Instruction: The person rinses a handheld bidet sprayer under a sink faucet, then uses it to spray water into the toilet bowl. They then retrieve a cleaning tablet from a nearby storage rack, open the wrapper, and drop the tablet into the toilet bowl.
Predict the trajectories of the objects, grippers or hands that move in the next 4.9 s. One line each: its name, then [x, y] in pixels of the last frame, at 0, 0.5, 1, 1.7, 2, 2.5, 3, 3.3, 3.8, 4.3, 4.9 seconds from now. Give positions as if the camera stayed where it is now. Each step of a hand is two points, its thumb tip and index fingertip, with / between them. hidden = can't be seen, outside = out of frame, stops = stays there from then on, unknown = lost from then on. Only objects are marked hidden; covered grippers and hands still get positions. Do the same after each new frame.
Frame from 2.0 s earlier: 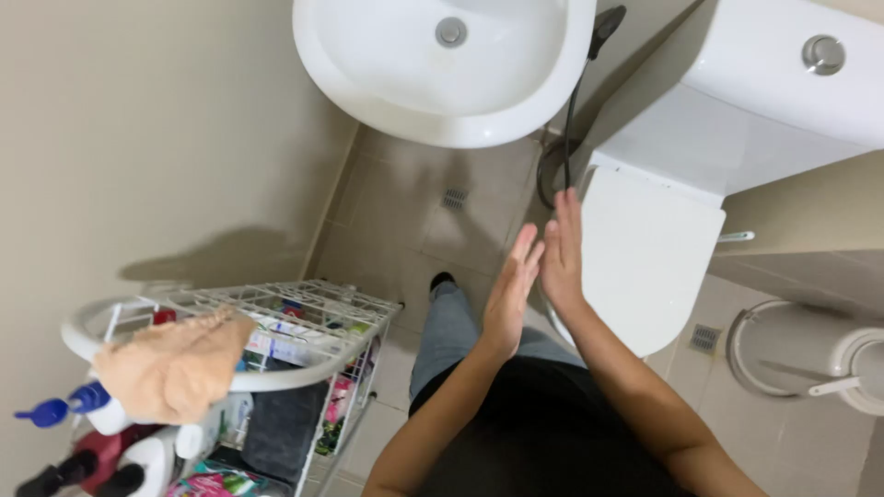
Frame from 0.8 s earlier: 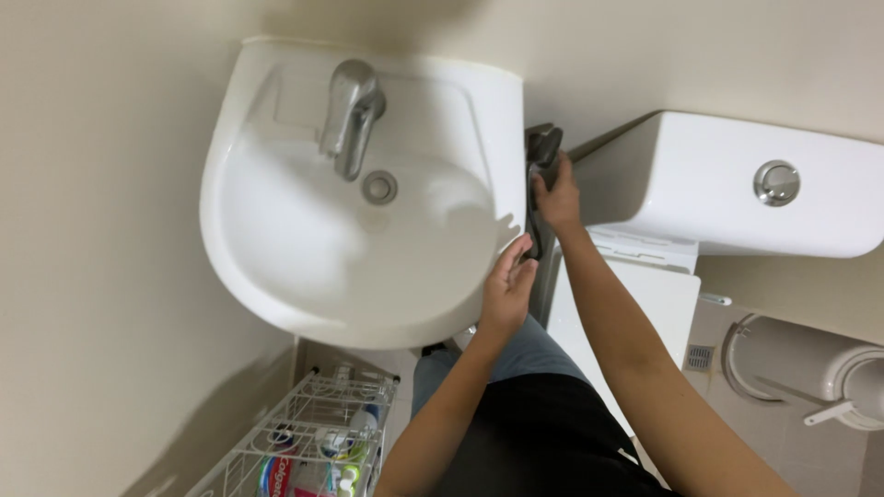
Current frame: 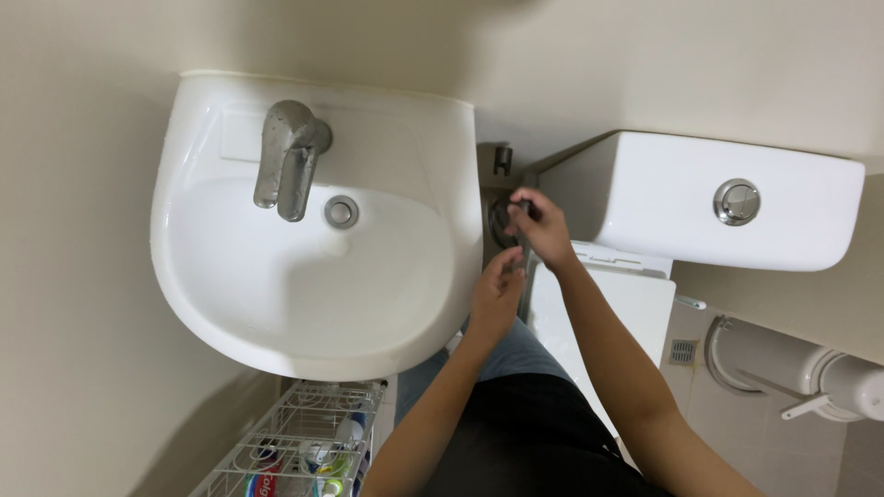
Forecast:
dark gray bidet sprayer: [525, 211] [507, 299] [426, 351] [365, 222] [353, 210] [349, 211] [350, 212] [347, 214] [343, 220] [346, 219] [338, 223]
chrome faucet lever: [276, 153] [276, 153] [276, 153] [276, 153] [276, 153] [260, 135] [268, 129] [276, 126] [287, 130] stops
left hand: [521, 273]/[519, 249] [508, 324]/[505, 271] [473, 336]/[470, 318] [371, 258]/[370, 244] [269, 199]/[268, 183] [275, 176]/[290, 184] [264, 168]/[280, 173] [267, 168]/[280, 167] [341, 233]/[321, 201] [346, 242]/[325, 210] [330, 216]/[321, 203]
right hand: [504, 212]/[506, 200] [503, 302]/[514, 270] [473, 318]/[450, 293] [379, 212]/[387, 203] [345, 218]/[372, 185] [342, 202]/[382, 204] [341, 203]/[383, 204] [342, 204]/[368, 211] [336, 212]/[382, 210] [341, 213]/[381, 209] [342, 222]/[350, 196]

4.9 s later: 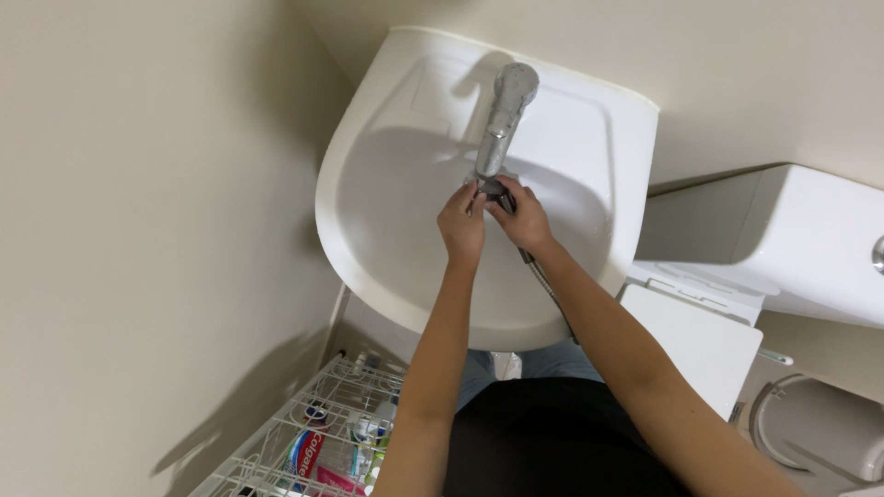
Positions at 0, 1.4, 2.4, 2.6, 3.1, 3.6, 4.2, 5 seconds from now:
dark gray bidet sprayer: [503, 202] [501, 198] [513, 206] [511, 211] [517, 218] stops
left hand: [481, 193]/[473, 178] [478, 199]/[472, 179] [490, 187]/[460, 167] [499, 211]/[476, 193] [499, 221]/[483, 208] [497, 224]/[483, 209] [474, 228]/[472, 211] [500, 214]/[490, 211]
right hand: [486, 202]/[497, 178] [487, 202]/[491, 186] [497, 212]/[506, 189] [502, 222]/[513, 196] [510, 232]/[529, 229] [511, 235]/[530, 228] [516, 228]/[531, 220] [513, 233]/[526, 222]

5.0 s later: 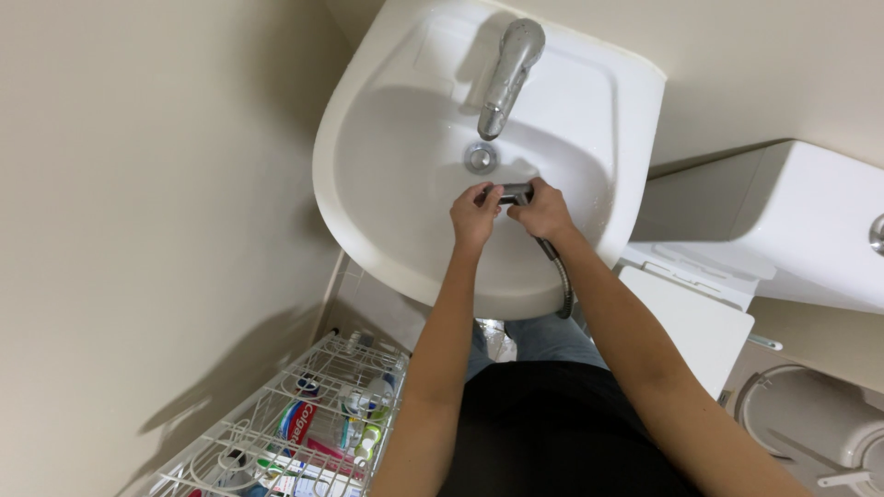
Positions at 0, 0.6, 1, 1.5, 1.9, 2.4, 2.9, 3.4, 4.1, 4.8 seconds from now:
dark gray bidet sprayer: [519, 195] [519, 195] [523, 195] [521, 197] [520, 196] [520, 194] [520, 197] [522, 197] [524, 217] [496, 229]
left hand: [501, 189]/[490, 187] [503, 209]/[481, 176] [489, 204]/[473, 177] [501, 202]/[492, 182] [502, 197]/[493, 183] [498, 201]/[487, 185] [498, 204]/[489, 185] [488, 206]/[479, 190] [493, 204]/[493, 188] [439, 215]/[444, 204]
right hand: [513, 209]/[526, 199] [515, 209]/[525, 202] [519, 209]/[529, 200] [517, 211]/[530, 198] [517, 209]/[529, 197] [517, 209]/[530, 198] [516, 212]/[528, 201] [519, 211]/[532, 199] [510, 226]/[517, 224] [488, 243]/[498, 243]

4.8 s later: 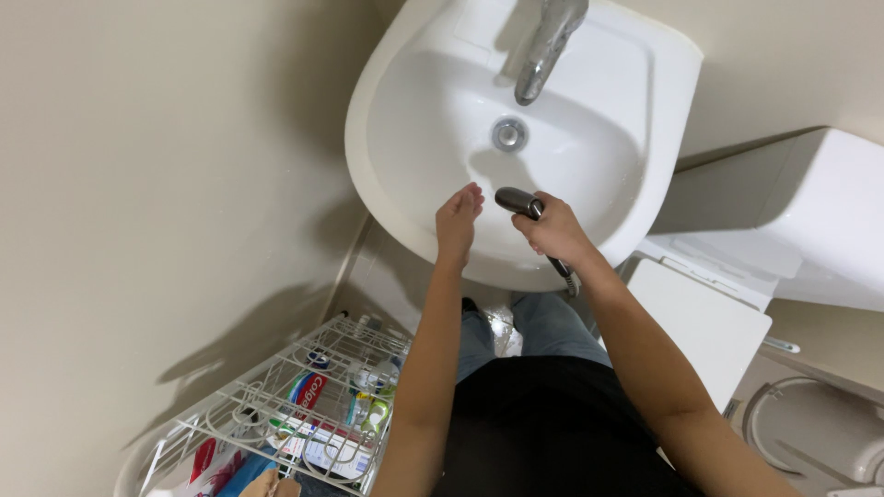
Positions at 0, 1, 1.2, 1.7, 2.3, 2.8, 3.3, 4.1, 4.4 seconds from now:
dark gray bidet sprayer: [526, 207] [515, 212] [517, 215] [529, 211] [615, 179] [694, 160] [648, 149] [491, 95] [417, 157]
left hand: [468, 194]/[473, 184] [485, 198]/[491, 189] [490, 193]/[498, 190] [507, 189]/[516, 181] [555, 154]/[564, 147] [579, 132]/[582, 117] [511, 139]/[507, 118] [385, 178]/[380, 159] [377, 206]/[370, 190]
right hand: [518, 220]/[526, 221] [506, 226]/[517, 220] [495, 220]/[498, 197] [510, 211]/[511, 192] [598, 175]/[600, 153] [683, 153]/[694, 131] [635, 148]/[643, 121] [471, 96]/[470, 64] [399, 168]/[389, 142]

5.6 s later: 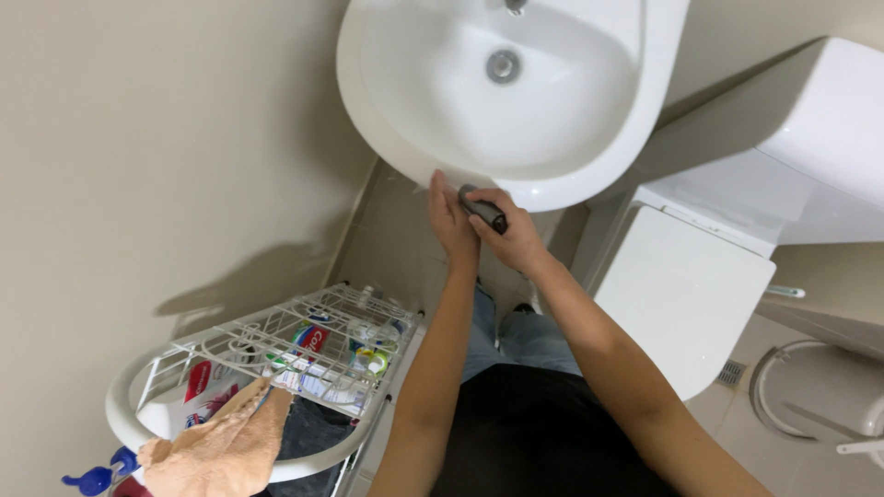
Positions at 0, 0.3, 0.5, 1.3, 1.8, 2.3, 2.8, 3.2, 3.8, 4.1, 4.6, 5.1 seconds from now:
dark gray bidet sprayer: [485, 213] [590, 209] [665, 198] [700, 174] [686, 130] [678, 86] [661, 88] [662, 85] [734, 95] [741, 109] [707, 126] [711, 109]
left hand: [451, 193]/[440, 174] [551, 199]/[552, 174] [591, 201]/[594, 176] [655, 221]/[655, 199] [659, 189]/[653, 166] [650, 184]/[654, 167] [647, 194]/[648, 180] [635, 195]/[631, 182] [651, 162]/[635, 140] [709, 131]/[682, 121] [688, 102]/[699, 146] [668, 113]/[676, 140]
right hand: [475, 217]/[472, 197] [576, 209]/[582, 188] [650, 196]/[668, 177] [683, 180]/[713, 159] [697, 138]/[693, 111] [688, 85]/[683, 66] [662, 96]/[656, 82] [641, 110]/[661, 67] [725, 93]/[764, 83] [766, 89]/[718, 113] [726, 114]/[687, 125] [712, 96]/[693, 110]

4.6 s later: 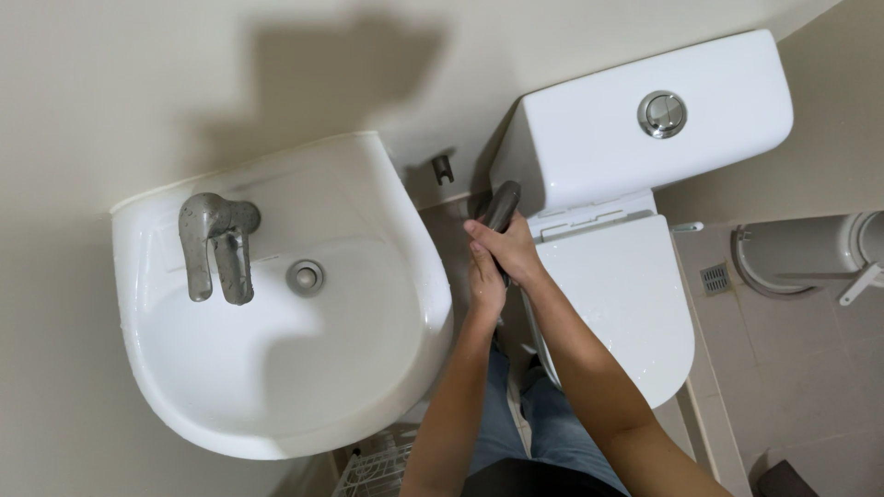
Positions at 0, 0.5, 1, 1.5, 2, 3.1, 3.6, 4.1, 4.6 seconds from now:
dark gray bidet sprayer: [500, 215] [488, 212] [493, 201] [499, 175] [510, 151] [652, 114] [594, 140] [635, 255] [612, 306]
left hand: [461, 234]/[507, 240] [459, 238]/[490, 237] [468, 231]/[477, 214] [485, 207]/[489, 186] [489, 185]/[500, 174] [595, 129]/[603, 127] [555, 162]/[560, 156] [599, 258]/[597, 245] [604, 322]/[598, 304]
right hand: [505, 200]/[486, 223] [479, 206]/[477, 219] [467, 216]/[478, 214] [467, 203]/[483, 200] [493, 179]/[507, 175] [610, 126]/[618, 132] [560, 157]/[562, 160] [609, 263]/[613, 268] [585, 317]/[592, 318]

